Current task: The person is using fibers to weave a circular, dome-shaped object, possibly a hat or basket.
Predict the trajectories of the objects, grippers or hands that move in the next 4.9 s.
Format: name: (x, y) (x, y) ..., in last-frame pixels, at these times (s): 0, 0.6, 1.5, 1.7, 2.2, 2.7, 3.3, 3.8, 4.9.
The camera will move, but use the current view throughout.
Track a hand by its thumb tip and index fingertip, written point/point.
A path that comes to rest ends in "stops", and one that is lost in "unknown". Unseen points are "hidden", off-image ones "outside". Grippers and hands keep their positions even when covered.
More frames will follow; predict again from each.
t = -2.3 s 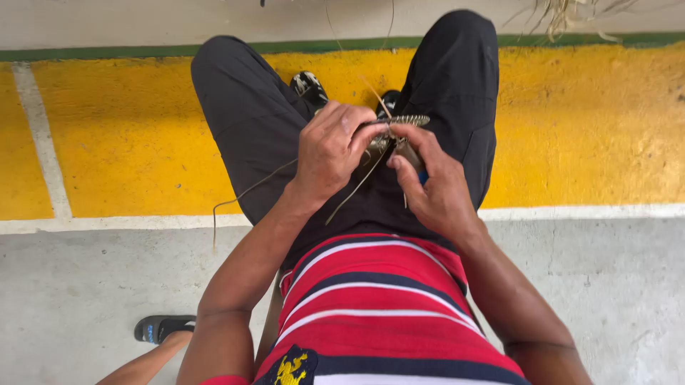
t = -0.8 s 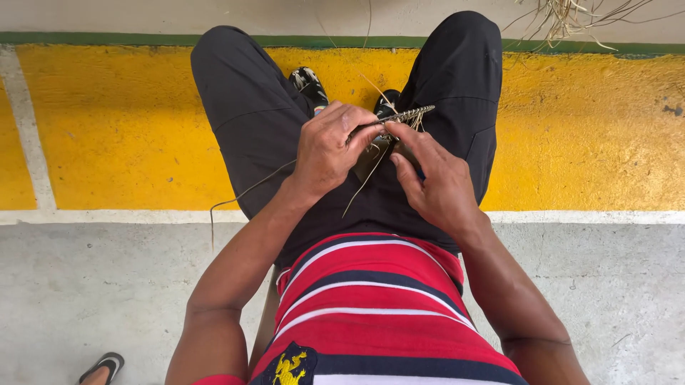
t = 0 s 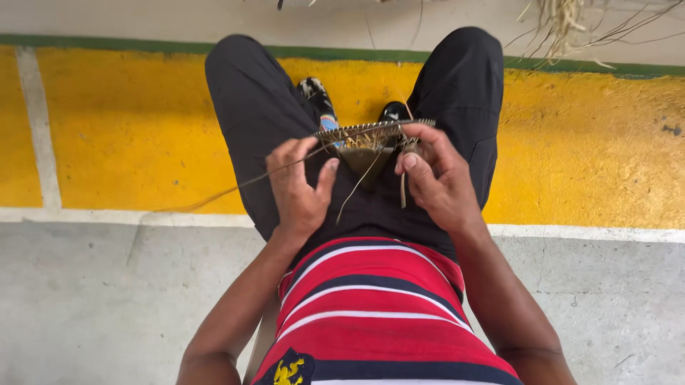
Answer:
round woven fiber basket: (372, 133) (391, 136) (390, 138) (387, 131) (386, 138) (389, 134) (389, 132) (393, 135) (397, 135)
left hand: (340, 158)/(324, 139) (388, 137)/(387, 120) (390, 138)/(382, 126) (391, 139)/(384, 125) (390, 136)/(383, 124) (387, 133)/(381, 121) (387, 133)/(387, 117) (392, 140)/(388, 126) (391, 138)/(388, 126)
right hand: (409, 154)/(406, 126) (403, 158)/(408, 129) (398, 171)/(403, 141) (395, 164)/(399, 139) (399, 167)/(400, 134) (400, 164)/(401, 131) (404, 163)/(403, 129) (402, 167)/(404, 136) (401, 165)/(406, 139)

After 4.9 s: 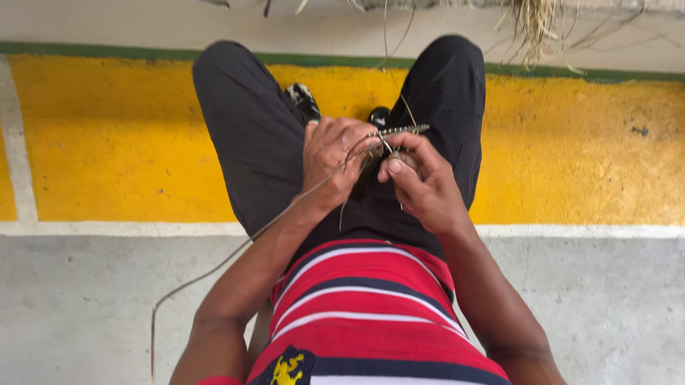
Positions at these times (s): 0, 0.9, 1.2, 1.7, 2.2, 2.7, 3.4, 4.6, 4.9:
round woven fiber basket: (383, 137) (378, 135) (378, 136) (380, 137) (382, 127) (369, 155) (348, 163) (379, 173) (382, 162)
awl with blue and wood handle: (405, 161) (397, 166) (397, 160) (398, 167) (408, 179) (413, 222) stops
long thin weaving fiber strand: (402, 98) (402, 98) (402, 98) (402, 98) (402, 98) (402, 98) (402, 98) (388, 142) (395, 129)
left hand: (377, 140)/(374, 128) (373, 139)/(368, 126) (372, 144)/(371, 129) (380, 145)/(374, 128) (375, 131)/(373, 121) (339, 143)/(334, 133) (333, 190)/(309, 175) (383, 164)/(388, 145) (384, 142)/(377, 136)
right hand: (388, 167)/(392, 141) (387, 173)/(388, 138) (391, 168)/(392, 142) (389, 173)/(390, 140) (402, 177)/(397, 144) (420, 221)/(422, 209) (395, 174)/(385, 163) (407, 164)/(412, 123) (408, 129)/(400, 118)

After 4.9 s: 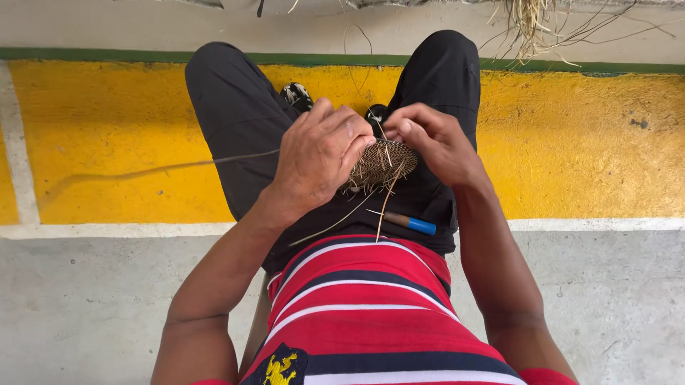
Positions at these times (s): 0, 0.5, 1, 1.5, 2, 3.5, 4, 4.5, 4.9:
round woven fiber basket: (375, 165) (374, 157) (355, 152) (362, 154) (361, 154) (377, 165) (372, 155) (360, 148) (361, 150)
long thin weaving fiber strand: (381, 128) (390, 110) (482, 97) (419, 53) (511, 72) (436, 166) (465, 150) (502, 130) (537, 111)
left hand: (375, 144)/(368, 139) (379, 121)/(373, 119) (367, 106)/(376, 105) (374, 117)/(385, 112) (375, 119)/(386, 112) (380, 142)/(397, 134) (371, 138)/(387, 133) (368, 111)/(374, 110) (370, 113)/(376, 107)
right hand: (399, 132)/(391, 122) (403, 88)/(406, 94) outside (421, 132)/(430, 123) (407, 130)/(422, 126) (411, 96)/(399, 100) unknown

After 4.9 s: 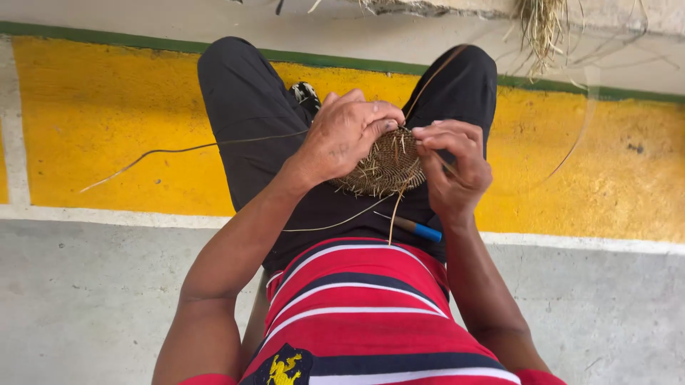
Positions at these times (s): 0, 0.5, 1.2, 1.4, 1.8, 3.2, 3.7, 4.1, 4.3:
round woven fiber basket: (380, 163) (376, 168) (383, 171) (382, 173) (389, 175) (394, 171) (389, 168) (377, 163) (374, 163)
long thin weaving fiber strand: (573, 144) (551, 117) (430, 59) (394, 70) (436, 61) (397, 104) (427, 130) hidden hidden
left hand: (393, 127)/(399, 121) (396, 129)/(402, 125) (393, 139)/(401, 132) (393, 139)/(401, 131) (384, 138)/(399, 132) (394, 140)/(407, 137) (391, 131)/(405, 129) (388, 121)/(394, 114) (384, 120)/(393, 118)
right hand: (421, 142)/(430, 143) (408, 146)/(413, 146) (402, 153)/(412, 141) (397, 153)/(406, 142) (405, 157)/(405, 142) (421, 44)/(403, 46) outside unknown

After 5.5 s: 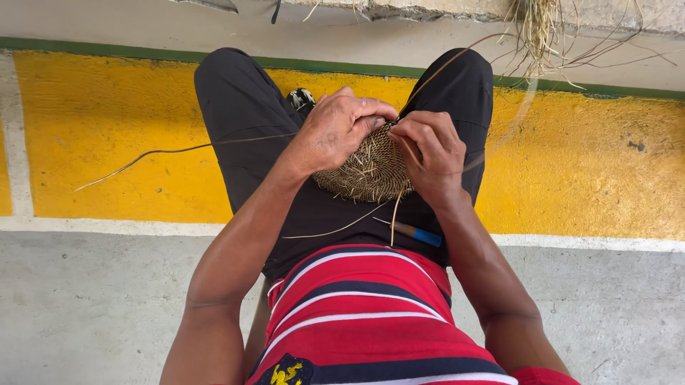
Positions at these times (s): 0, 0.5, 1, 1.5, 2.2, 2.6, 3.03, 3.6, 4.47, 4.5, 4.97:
round woven fiber basket: (369, 166) (385, 176) (389, 180) (386, 172) (386, 173) (382, 169) (375, 163) (379, 160) (369, 170) (372, 170) (394, 173)
long thin weaving fiber strand: (471, 46) (426, 207) (390, 183) (405, 174) (496, 113) (381, 86) (443, 59) (415, 60) (446, 57) (457, 75) (394, 107)
left hand: (383, 122)/(394, 117) (382, 151)/(403, 140) (378, 160)/(401, 150) (385, 141)/(398, 135) (386, 140)/(399, 134) (379, 132)/(391, 128) (378, 121)/(389, 117) (383, 118)/(393, 111) (378, 125)/(389, 116) (378, 127)/(389, 118) (381, 143)/(399, 133)
right hand: (392, 135)/(398, 128) (404, 133)/(399, 129) (395, 102)/(390, 108) (402, 115)/(393, 113) (416, 79)/(406, 86) outside outside (442, 131)/(455, 127) (392, 134)/(397, 123) (395, 133)/(399, 123) (409, 64)/(404, 71)

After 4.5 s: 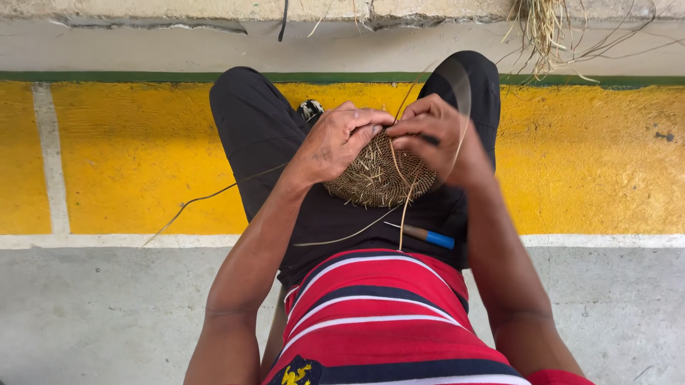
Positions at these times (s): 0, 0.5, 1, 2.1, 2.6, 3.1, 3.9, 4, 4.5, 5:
round woven fiber basket: (377, 171) (397, 173) (394, 167) (388, 171) (379, 164) (377, 162) (379, 171) stops
long thin weaving fiber strand: (455, 70) (395, 107) (390, 145) (388, 69) (397, 56) (401, 55) (445, 202) (475, 210) (395, 159) (463, 79)
left hand: (379, 128)/(390, 118) (382, 144)/(399, 133) (382, 132)/(394, 122) (382, 128)/(390, 121) (374, 120)/(385, 115) (379, 118)/(389, 110) (392, 135)/(403, 132) (398, 136)/(409, 129) (391, 137)/(402, 131) (393, 131)/(403, 125)
right hand: (397, 132)/(400, 122) (407, 63)/(404, 70) (401, 95)/(388, 101) outside (440, 62)/(473, 25) (419, 116)/(422, 109) (419, 115)/(410, 103) (407, 122)/(393, 109) (412, 71)/(411, 73) (402, 92)/(397, 95)

